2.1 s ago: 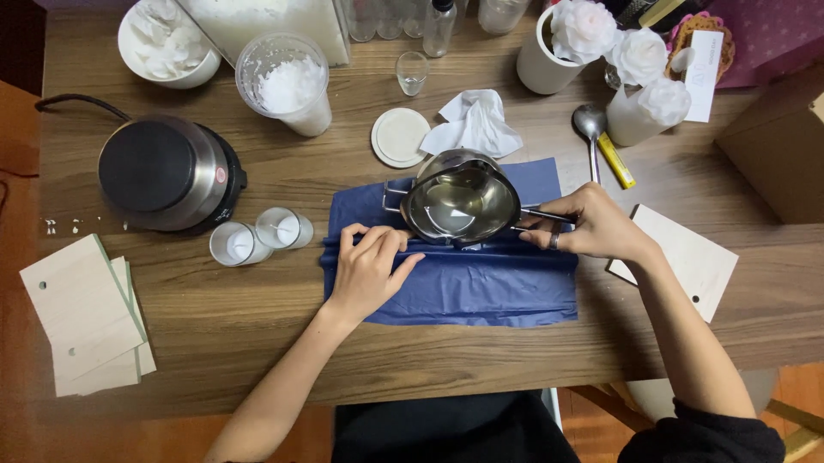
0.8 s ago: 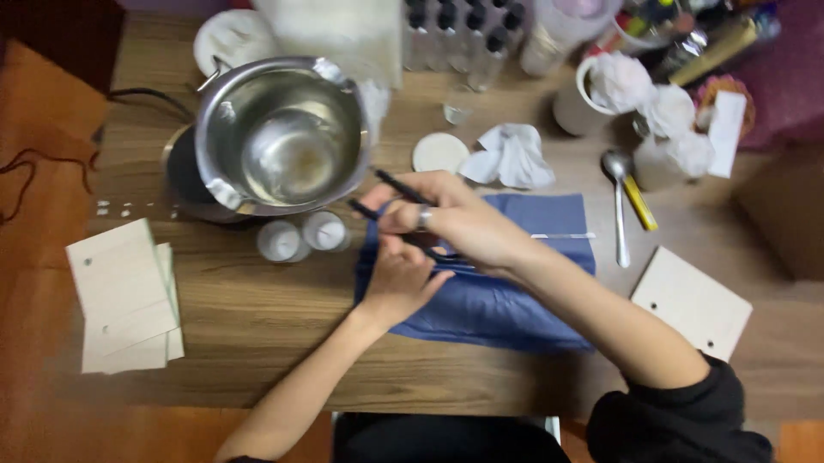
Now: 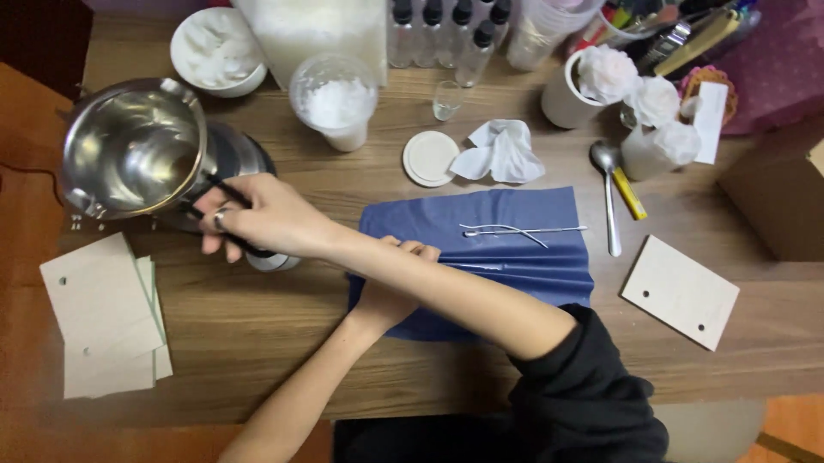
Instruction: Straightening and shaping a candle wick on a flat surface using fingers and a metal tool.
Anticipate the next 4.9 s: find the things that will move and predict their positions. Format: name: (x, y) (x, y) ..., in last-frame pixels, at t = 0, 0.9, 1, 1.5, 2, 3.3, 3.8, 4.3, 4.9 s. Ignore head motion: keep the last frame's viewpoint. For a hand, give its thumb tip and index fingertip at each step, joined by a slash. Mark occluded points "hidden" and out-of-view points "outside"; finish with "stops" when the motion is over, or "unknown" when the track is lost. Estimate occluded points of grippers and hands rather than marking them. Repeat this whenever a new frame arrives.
right hand: (213, 221)/(198, 213) (518, 286)/(525, 267) (520, 284)/(529, 263) (524, 276)/(535, 275) stops

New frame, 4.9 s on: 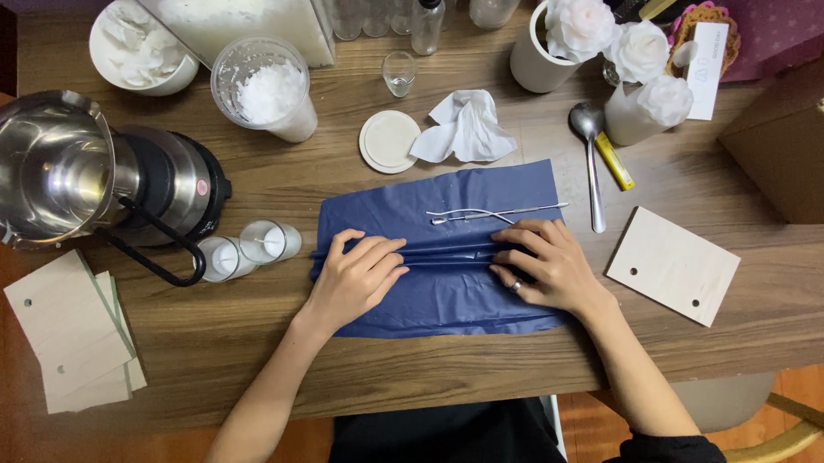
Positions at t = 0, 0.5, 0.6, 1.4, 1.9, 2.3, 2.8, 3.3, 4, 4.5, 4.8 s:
white candle wick: (472, 210) (472, 210) (472, 210) (454, 221) (456, 219) (501, 202) (481, 249) (513, 251) stops
right hand: (493, 262)/(500, 262) (493, 265)/(498, 262) (501, 256)/(507, 251) (493, 234)/(495, 234) (493, 233)/(487, 227) (514, 236)/(496, 230) (475, 280)/(480, 227) (480, 276)/(482, 219) stops

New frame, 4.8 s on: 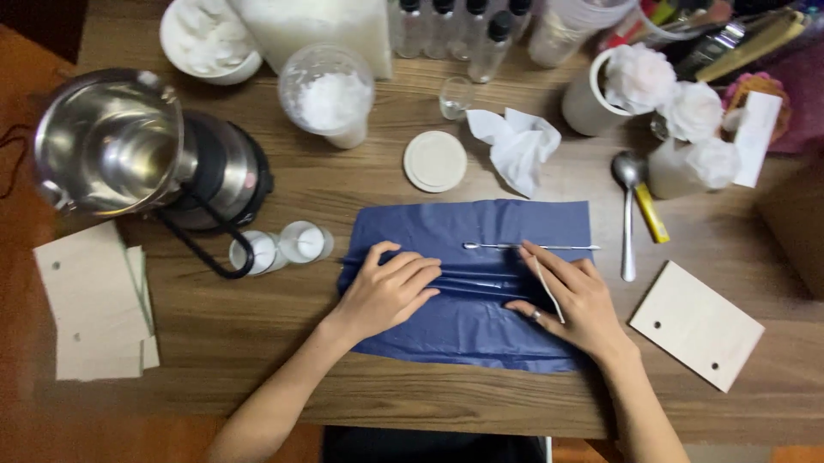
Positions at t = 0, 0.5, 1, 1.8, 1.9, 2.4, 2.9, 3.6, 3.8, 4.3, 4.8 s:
left hand: (438, 288)/(441, 271) (435, 288)/(442, 271) (437, 291)/(438, 275) (434, 293)/(430, 281) (434, 293)/(428, 284) (433, 292)/(429, 280) (439, 294)/(448, 244) (441, 303)/(444, 240) (440, 303)/(444, 243) (438, 299)/(446, 248) (438, 293)/(429, 285)

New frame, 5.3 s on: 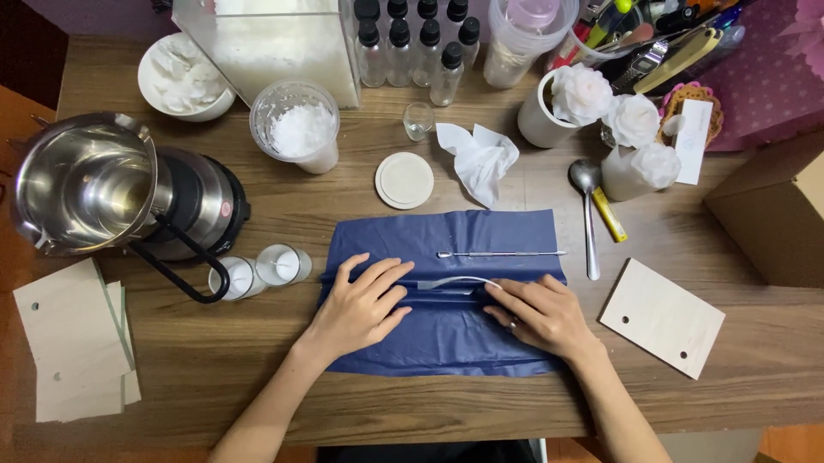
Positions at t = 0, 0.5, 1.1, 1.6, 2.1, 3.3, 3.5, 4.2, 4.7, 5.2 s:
white candle wick: (461, 278) (482, 258) (481, 246) (482, 243) (500, 265) (486, 259) (486, 257) (489, 255) (480, 272) (475, 276)
right hand: (492, 302)/(487, 289) (494, 307)/(494, 275) (490, 311)/(491, 264) (490, 309)/(491, 265) (511, 294)/(501, 281) (532, 271)/(522, 274) (533, 269)/(525, 274) (538, 267)/(529, 273) (528, 271)/(520, 277) (526, 273)/(515, 277)

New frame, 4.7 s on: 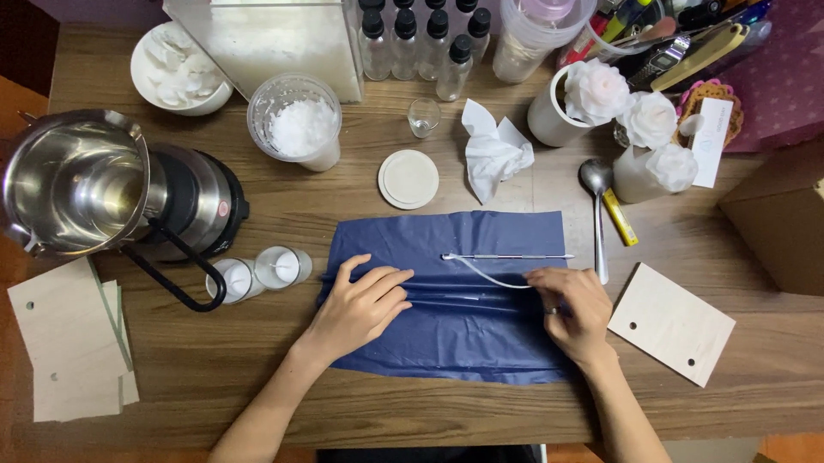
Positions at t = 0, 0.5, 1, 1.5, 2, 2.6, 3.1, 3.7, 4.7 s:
white candle wick: (487, 277) (482, 282) (487, 286) (493, 280) (491, 280) (512, 270) (508, 258) (503, 257) (496, 262)
left hand: (410, 301)/(398, 300) (411, 301)/(399, 300) (411, 302)/(400, 299) (410, 304)/(414, 286) (415, 314)/(415, 286) (414, 305)/(408, 294) (415, 304)/(408, 295) (415, 302)/(409, 295) (419, 305)/(422, 282)
right hand: (537, 277)/(528, 283) (535, 279)/(523, 284) (542, 277)/(531, 284) (547, 278)/(538, 282) (544, 278)/(537, 282) (492, 312)/(496, 270) (485, 318)/(487, 275) stops

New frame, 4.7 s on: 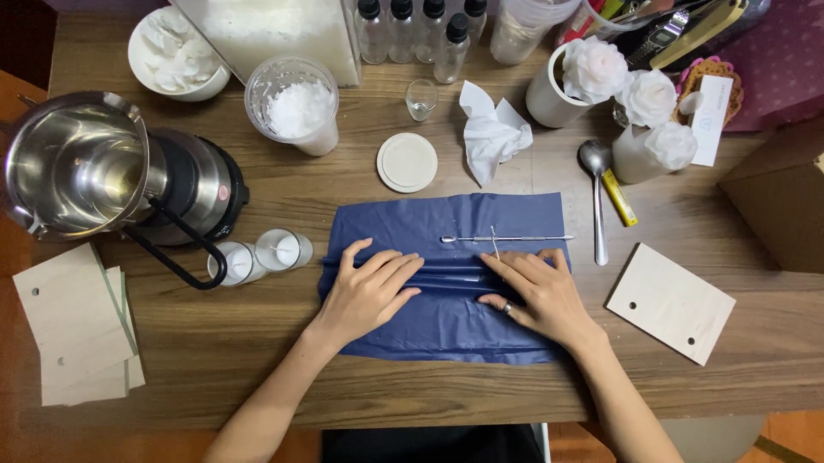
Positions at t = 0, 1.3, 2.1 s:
white candle wick: (494, 243) (465, 363) (465, 330)
left hand: (418, 286)/(421, 264) (460, 367)/(442, 349) (427, 324)/(416, 334)
right hand: (483, 296)/(482, 256) (508, 367)/(493, 351) (516, 325)/(513, 325)

